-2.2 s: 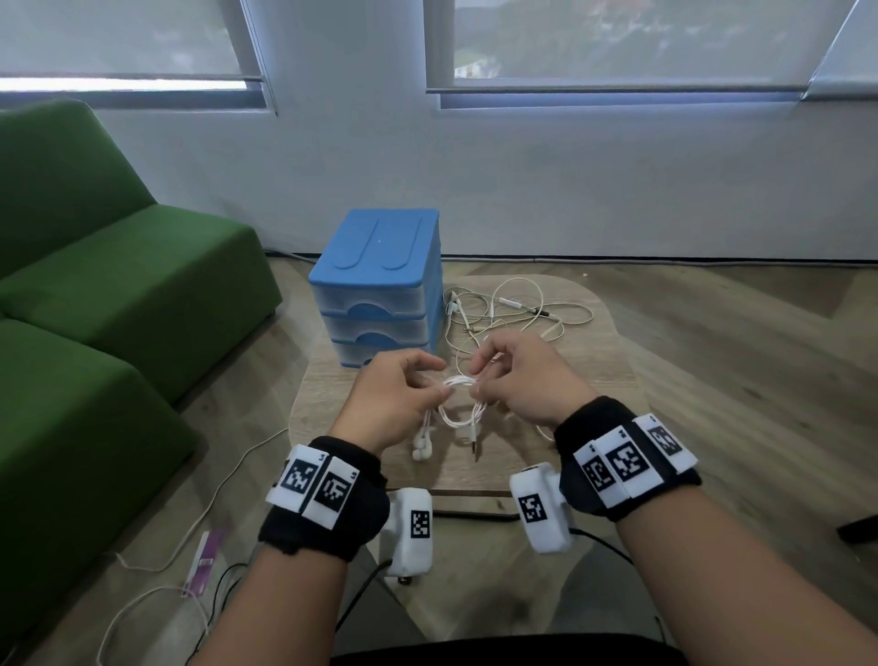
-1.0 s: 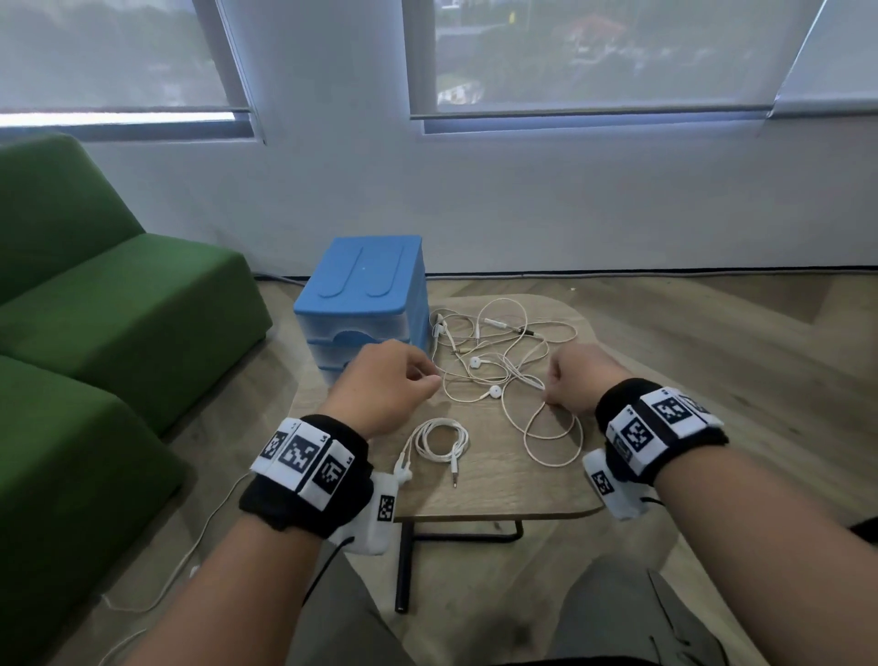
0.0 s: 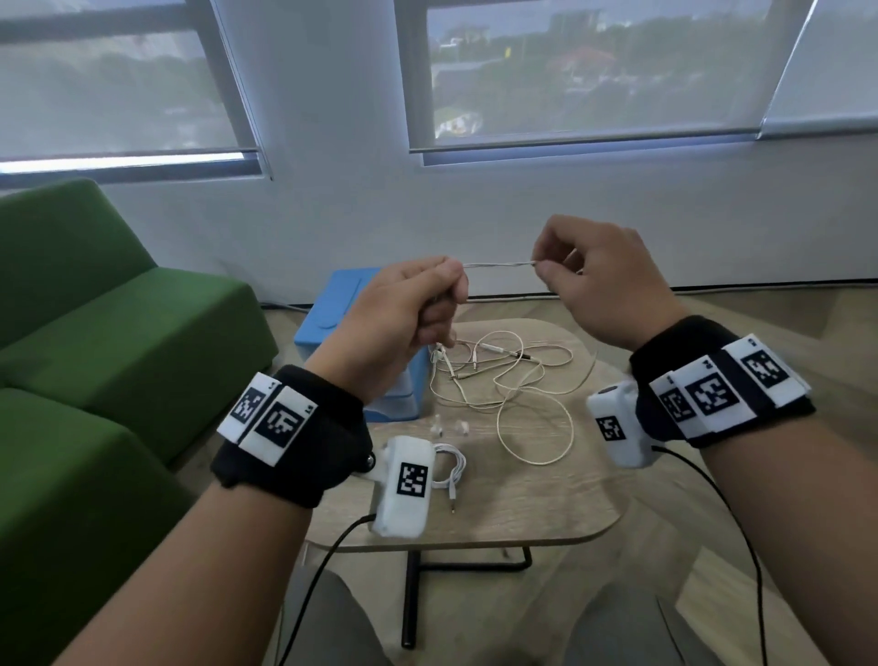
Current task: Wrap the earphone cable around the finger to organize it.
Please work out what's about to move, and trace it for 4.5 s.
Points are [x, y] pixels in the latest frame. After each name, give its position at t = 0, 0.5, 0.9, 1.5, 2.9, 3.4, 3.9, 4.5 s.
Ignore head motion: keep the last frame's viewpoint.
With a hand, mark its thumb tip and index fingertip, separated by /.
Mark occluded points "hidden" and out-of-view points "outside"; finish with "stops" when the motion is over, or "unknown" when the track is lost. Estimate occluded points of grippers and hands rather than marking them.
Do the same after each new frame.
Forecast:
white earphones, round cable: [505, 360] [482, 346] [442, 373] [424, 346] [406, 311] [454, 308] [458, 306] [422, 331]
left hand: [459, 266]/[460, 300] [406, 248]/[441, 236] [394, 278]/[415, 272] [416, 270]/[455, 265] [395, 249]/[429, 238] [439, 281]/[484, 302] [455, 304]/[473, 332] [419, 296]/[437, 288]
right hand: [540, 265]/[540, 270] [497, 338]/[494, 348] [450, 374]/[463, 386] [466, 334]/[482, 359] [463, 357]/[483, 384] [488, 285]/[494, 309] [487, 298]/[491, 321] [453, 390]/[474, 403]

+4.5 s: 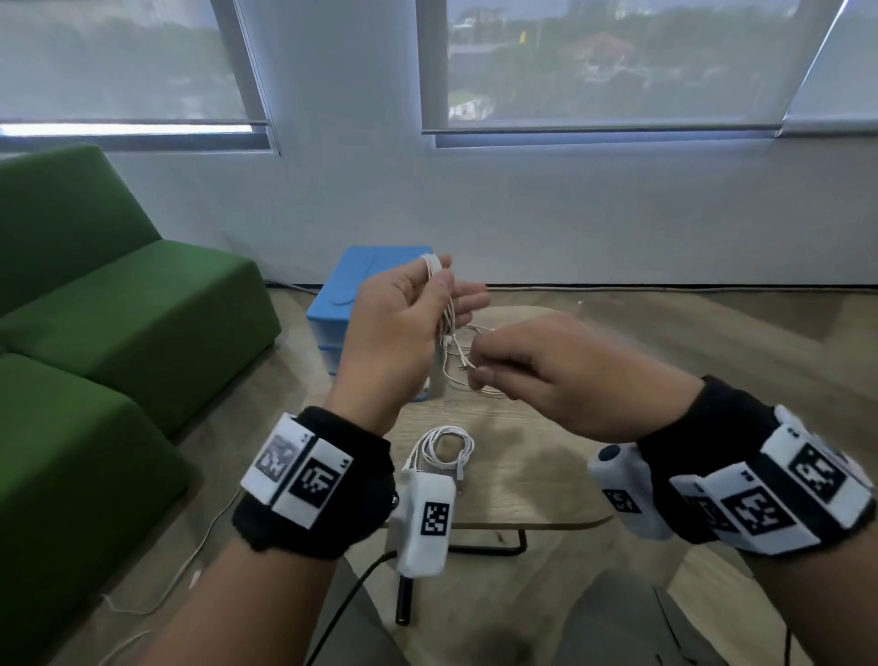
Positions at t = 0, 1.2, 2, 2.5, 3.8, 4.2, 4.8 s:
white earphones, round cable: [444, 309] [472, 404] [476, 414] [479, 412] [466, 416] [456, 413] [505, 431]
left hand: [441, 274]/[458, 268] [460, 369]/[471, 370] [468, 384]/[473, 368] [470, 401]/[473, 382] [462, 411]/[486, 370] [461, 404]/[475, 358] [498, 431]/[494, 393]
right hand: [472, 371]/[491, 385] [487, 359]/[487, 376] [483, 396]/[473, 389] [496, 403]/[493, 410] [499, 450]/[473, 406] [473, 412]/[473, 405] [525, 422]/[524, 407]

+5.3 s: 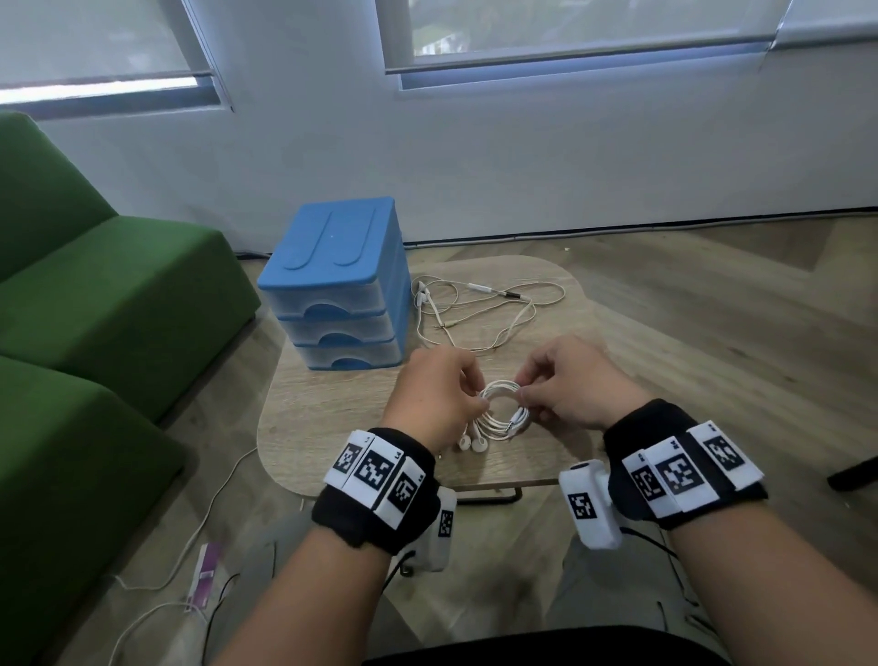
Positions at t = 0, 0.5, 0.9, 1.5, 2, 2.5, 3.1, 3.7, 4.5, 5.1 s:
cream earphones, flat cable: [483, 306] [483, 306] [467, 313] [485, 272] [492, 273] [454, 213] [478, 242] [449, 151] [389, 212] [420, 212]
left hand: [490, 403]/[485, 393] [482, 391]/[478, 386] [444, 352]/[444, 341] [454, 231]/[443, 247] [434, 177]/[429, 203] [443, 171]/[454, 204] [476, 155]/[467, 143] [402, 146]/[397, 178] [385, 174]/[391, 161] [412, 165]/[461, 229]
right hand: [522, 398]/[523, 394] [521, 390]/[518, 388] [516, 352]/[493, 333] [474, 222]/[478, 227] [517, 255]/[523, 263] [486, 96]/[486, 114] [463, 134]/[467, 156] [525, 155]/[527, 188] [445, 255]/[492, 294] [488, 158]/[522, 180]

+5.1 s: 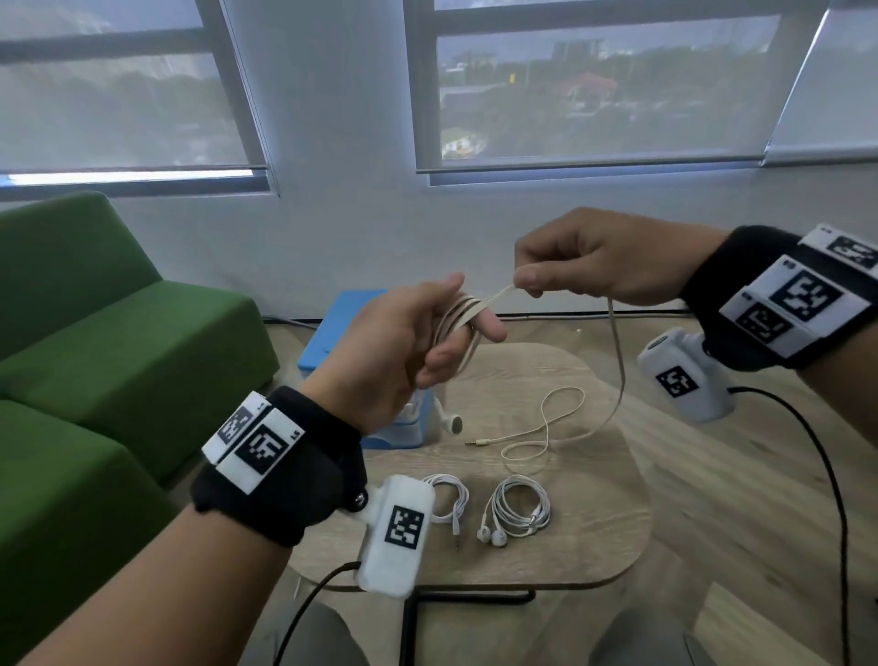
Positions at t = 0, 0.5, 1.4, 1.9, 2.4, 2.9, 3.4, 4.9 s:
cream earphones, flat cable: [462, 323] [448, 302] [479, 306] [472, 322] [397, 183] [381, 150] [395, 165] [423, 317]
left hand: [455, 281]/[495, 336] [443, 256]/[485, 268] [477, 301]/[493, 335] [469, 285]/[477, 325] [370, 87]/[400, 124] [350, 67]/[387, 96] [361, 107]/[395, 139] [407, 275]/[456, 294]
right hand: [519, 276]/[548, 295] [499, 331]/[538, 359] [484, 295]/[517, 308] [480, 302]/[485, 293] [533, 263]/[537, 274] [569, 193]/[560, 211] [561, 13]/[539, 34] [460, 327]/[454, 357]

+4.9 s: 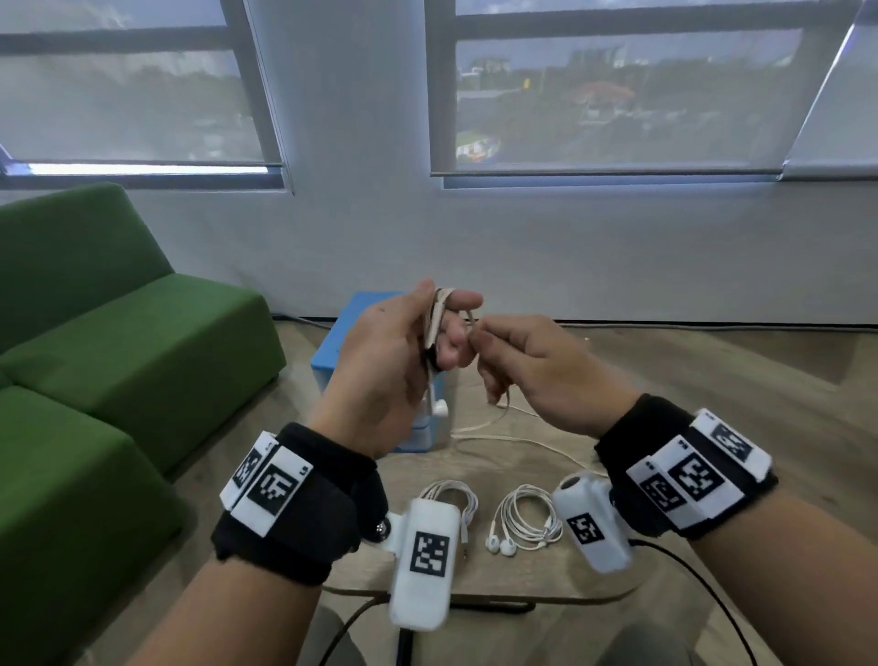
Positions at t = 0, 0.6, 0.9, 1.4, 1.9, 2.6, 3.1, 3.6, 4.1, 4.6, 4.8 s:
cream earphones, flat cable: [440, 323] [486, 324] [470, 326] [450, 303] [444, 269] [448, 289] [450, 302] [426, 247] [471, 253] [444, 263] [427, 271]
left hand: [427, 281]/[475, 302] [483, 329]/[496, 360] [482, 320]/[496, 352] [441, 262]/[484, 291] [439, 262]/[472, 265] [462, 282]/[476, 315] [445, 253]/[468, 284] [401, 196]/[458, 200] [465, 250]/[484, 278] [420, 224]/[469, 221] [413, 249]/[453, 264]
right hand: [477, 334]/[470, 364] [503, 313]/[542, 332] [505, 319]/[514, 324] [487, 301]/[488, 320] [483, 329]/[500, 360] [470, 297]/[477, 303] [478, 319]/[485, 318] [483, 299]/[471, 318] [496, 235]/[522, 272] [475, 319]/[486, 349] [473, 360]/[489, 390]

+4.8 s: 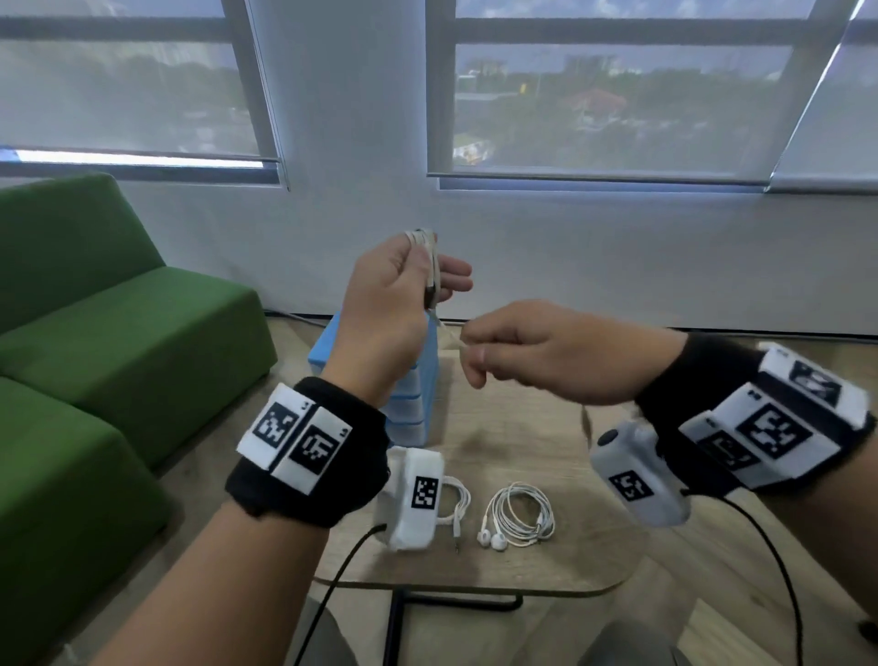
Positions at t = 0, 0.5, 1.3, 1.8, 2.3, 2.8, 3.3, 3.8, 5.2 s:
cream earphones, flat cable: [428, 268] [482, 308] [455, 382] [468, 430] [482, 439] [471, 424] [478, 425] [489, 429] [476, 424]
left hand: [415, 246]/[454, 262] [473, 283]/[498, 316] [438, 343]/[447, 387] [468, 393]/[475, 417] [471, 418]/[471, 411] [457, 399]/[460, 388] [464, 403]/[464, 387] [472, 412]/[476, 393] [464, 409]/[465, 388]
right hand: [472, 356]/[486, 385] [496, 278]/[479, 289] [466, 381]/[446, 370] [485, 419]/[471, 401] [485, 423]/[471, 410] [502, 415]/[491, 413] [512, 400]/[482, 415] [506, 426]/[488, 409] [488, 443]/[507, 416]

